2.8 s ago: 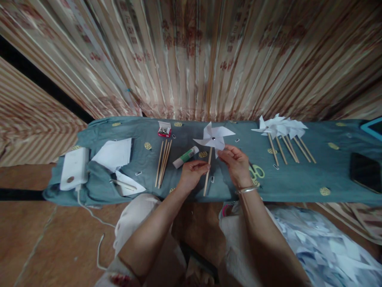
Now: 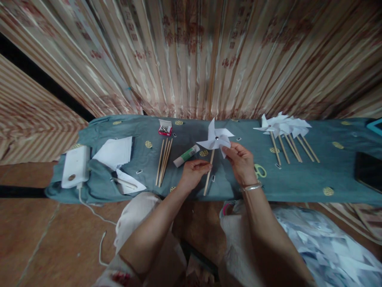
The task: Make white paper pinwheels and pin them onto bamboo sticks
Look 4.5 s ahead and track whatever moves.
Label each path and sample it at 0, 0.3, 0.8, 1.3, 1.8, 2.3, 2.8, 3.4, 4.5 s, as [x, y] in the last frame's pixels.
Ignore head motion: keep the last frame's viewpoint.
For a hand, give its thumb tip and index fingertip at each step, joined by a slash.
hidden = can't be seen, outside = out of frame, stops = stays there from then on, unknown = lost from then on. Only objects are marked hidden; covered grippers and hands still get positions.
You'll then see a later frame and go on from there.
white paper pinwheel on bamboo stick: [215, 146] [215, 145] [215, 146] [216, 146] [216, 146] [211, 144] [204, 139] [214, 135] [267, 127]
left hand: [215, 165]/[212, 167] [215, 165]/[211, 167] [214, 165]/[212, 167] [217, 166]/[213, 168] [215, 165]/[212, 167] [212, 163]/[209, 164] [209, 158]/[206, 159] [210, 157]/[208, 157] [212, 161]/[212, 162]
right hand: [222, 148]/[225, 145] [219, 150]/[223, 146] [217, 149]/[220, 146] [216, 150]/[219, 146] [216, 149]/[218, 148] [220, 152]/[218, 154] [203, 171]/[205, 172] [208, 173]/[210, 178] [270, 152]/[275, 154]

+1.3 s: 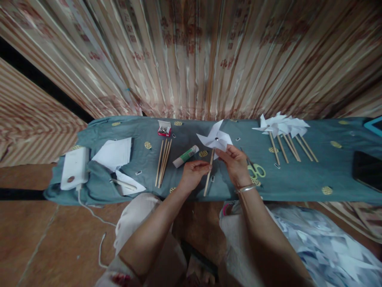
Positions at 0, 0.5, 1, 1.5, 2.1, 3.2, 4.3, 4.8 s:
white paper pinwheel on bamboo stick: [215, 147] [215, 146] [212, 144] [205, 139] [214, 135] [266, 127] [257, 131] [253, 131]
left hand: [216, 166]/[212, 168] [214, 166]/[211, 168] [211, 163]/[209, 165] [208, 158]/[205, 160] [209, 158]/[207, 158] [211, 162]/[211, 162] [213, 163]/[212, 162] [213, 164]/[213, 164]
right hand: [215, 150]/[218, 146] [215, 149]/[217, 148] [219, 153]/[217, 155] [202, 171]/[204, 173] [208, 173]/[210, 178] [269, 152]/[274, 154] [265, 149]/[270, 150] [270, 149]/[274, 152]

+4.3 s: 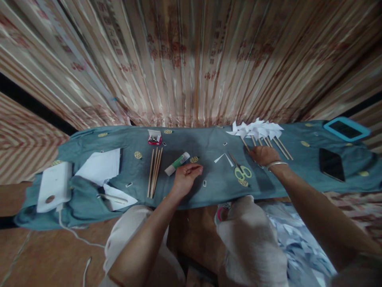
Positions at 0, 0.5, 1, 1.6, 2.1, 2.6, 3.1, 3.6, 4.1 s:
right hand: [250, 152]/[254, 153] [254, 151]/[258, 154] [253, 152]/[256, 153] [260, 149]/[263, 150] [270, 148]/[273, 149] unknown

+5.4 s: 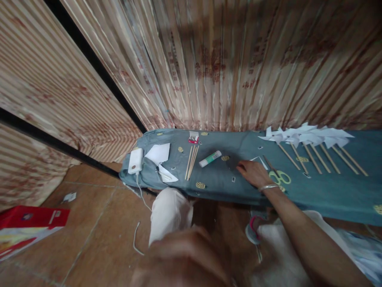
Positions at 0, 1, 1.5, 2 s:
left hand: [220, 272]/[222, 280] [162, 162]/[163, 157] [160, 159]/[163, 160] [159, 158]/[160, 159]
right hand: [238, 167]/[238, 168] [233, 161]/[234, 163] stops

